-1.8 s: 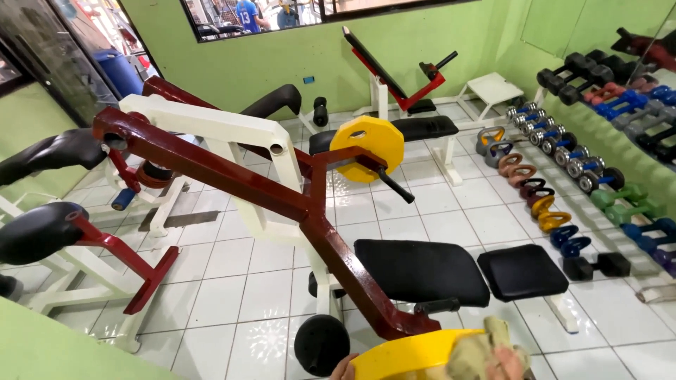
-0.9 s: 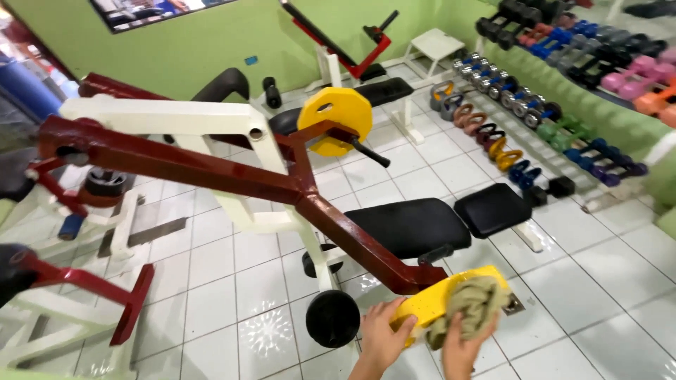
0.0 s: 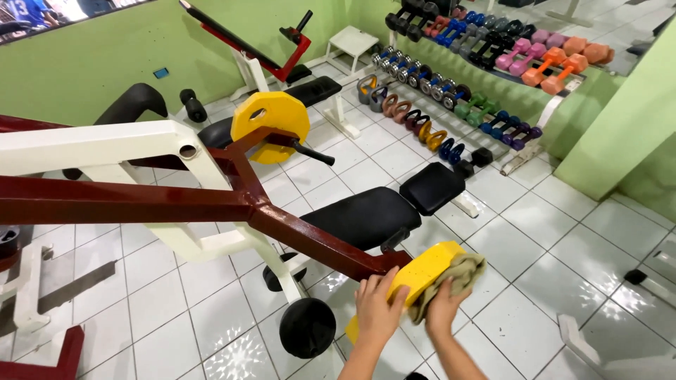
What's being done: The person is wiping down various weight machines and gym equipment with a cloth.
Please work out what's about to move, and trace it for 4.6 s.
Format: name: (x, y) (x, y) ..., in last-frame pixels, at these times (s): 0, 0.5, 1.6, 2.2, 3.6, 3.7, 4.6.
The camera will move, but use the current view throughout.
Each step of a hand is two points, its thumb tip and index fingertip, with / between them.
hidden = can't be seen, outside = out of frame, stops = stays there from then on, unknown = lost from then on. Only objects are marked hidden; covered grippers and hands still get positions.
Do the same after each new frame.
olive green cloth: (452, 281) (432, 302) (426, 310) (429, 288) (454, 274) (435, 290) hidden
left hand: (408, 292)/(393, 274) (369, 323)/(368, 311) (379, 321)/(371, 305) (405, 282)/(393, 278) (383, 308)/(376, 288) (377, 312)/(373, 296) (408, 281)/(402, 262)
right hand: (446, 284)/(462, 279) (423, 305)/(445, 294) (421, 308)/(445, 298) (424, 296)/(450, 284) (448, 279)/(468, 271) (443, 281)/(465, 275) unknown

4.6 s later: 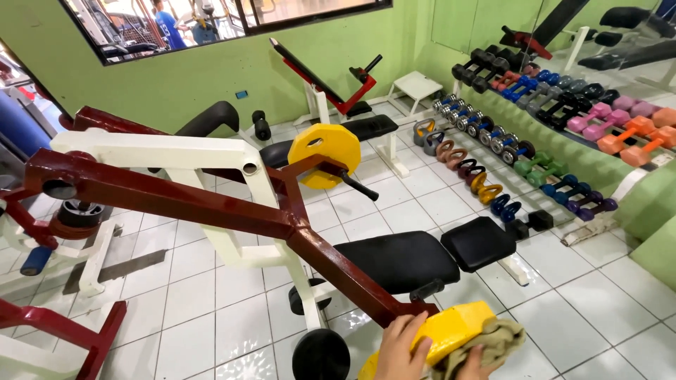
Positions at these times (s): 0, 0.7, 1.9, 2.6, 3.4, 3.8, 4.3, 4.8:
olive green cloth: hidden (490, 344) (456, 340) (468, 332) (484, 319) (455, 328) (493, 316) (477, 316)
yellow weight plate: (441, 336) (446, 335) (430, 344) (426, 339) (428, 343) (425, 342) (433, 340) (426, 347)
left hand: (428, 339)/(425, 318) (431, 333)/(433, 315) (416, 349)/(420, 322) (403, 349)/(400, 332) (387, 357)/(383, 339) (407, 346)/(402, 325) (396, 360)/(391, 338) (398, 367)/(390, 339)

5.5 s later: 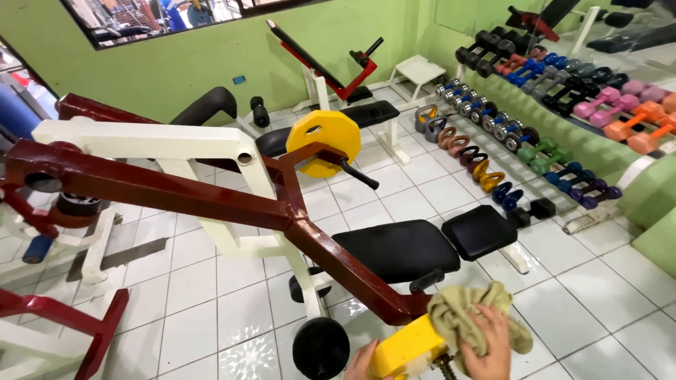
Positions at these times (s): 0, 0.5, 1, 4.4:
olive green cloth: (475, 317) (455, 331) (484, 307) hidden
yellow weight plate: (416, 345) (407, 352) (437, 344) (460, 317)
left hand: (396, 376)/(381, 340) (397, 371)/(382, 344) (410, 363)/(391, 343) (437, 323)/(415, 326)
right hand: (457, 344)/(462, 316) (426, 361)/(431, 334) (482, 328)/(483, 304) unknown

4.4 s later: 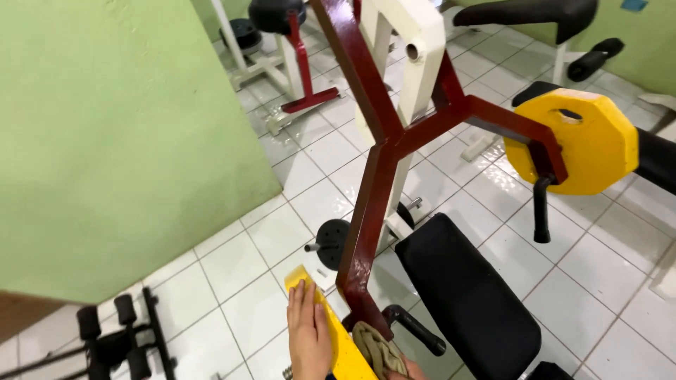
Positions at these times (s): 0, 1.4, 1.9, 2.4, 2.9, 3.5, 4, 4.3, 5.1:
olive green cloth: hidden (374, 342) (374, 349) (373, 350) (362, 343) (343, 322) (388, 372) (351, 336) (315, 312)
yellow weight plate: (336, 336) (341, 340) (349, 362) (349, 363) (342, 359) (354, 374) (346, 368) (353, 376) (316, 334)
left hand: (319, 307)/(316, 288) (341, 337)/(322, 315) (356, 377)/(334, 353) (345, 361)/(318, 344) outside/(343, 375) (353, 377)/(325, 355) outside/(337, 368) (324, 340)/(306, 322) (309, 327)/(297, 303)

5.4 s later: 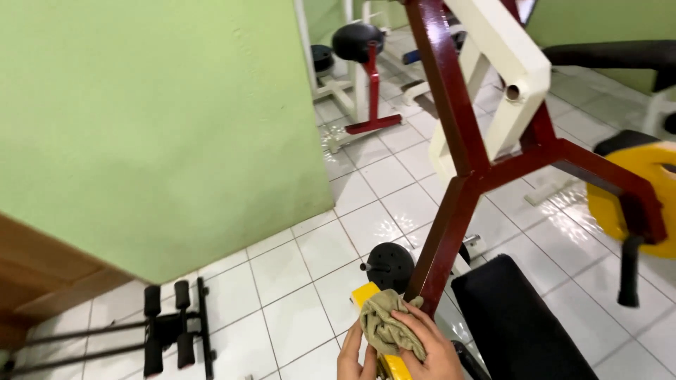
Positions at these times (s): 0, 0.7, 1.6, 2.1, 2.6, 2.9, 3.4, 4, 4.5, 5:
olive green cloth: (391, 324) (398, 317) (383, 297) (355, 228) (330, 167) (402, 101) (467, 113) (460, 114) (440, 64) (447, 63)
left hand: (375, 349)/(369, 315) (390, 321)/(382, 296) (356, 282)/(369, 275) unknown
right hand: (407, 355)/(394, 315) (411, 330)/(410, 314) (376, 309)/(378, 290) unknown

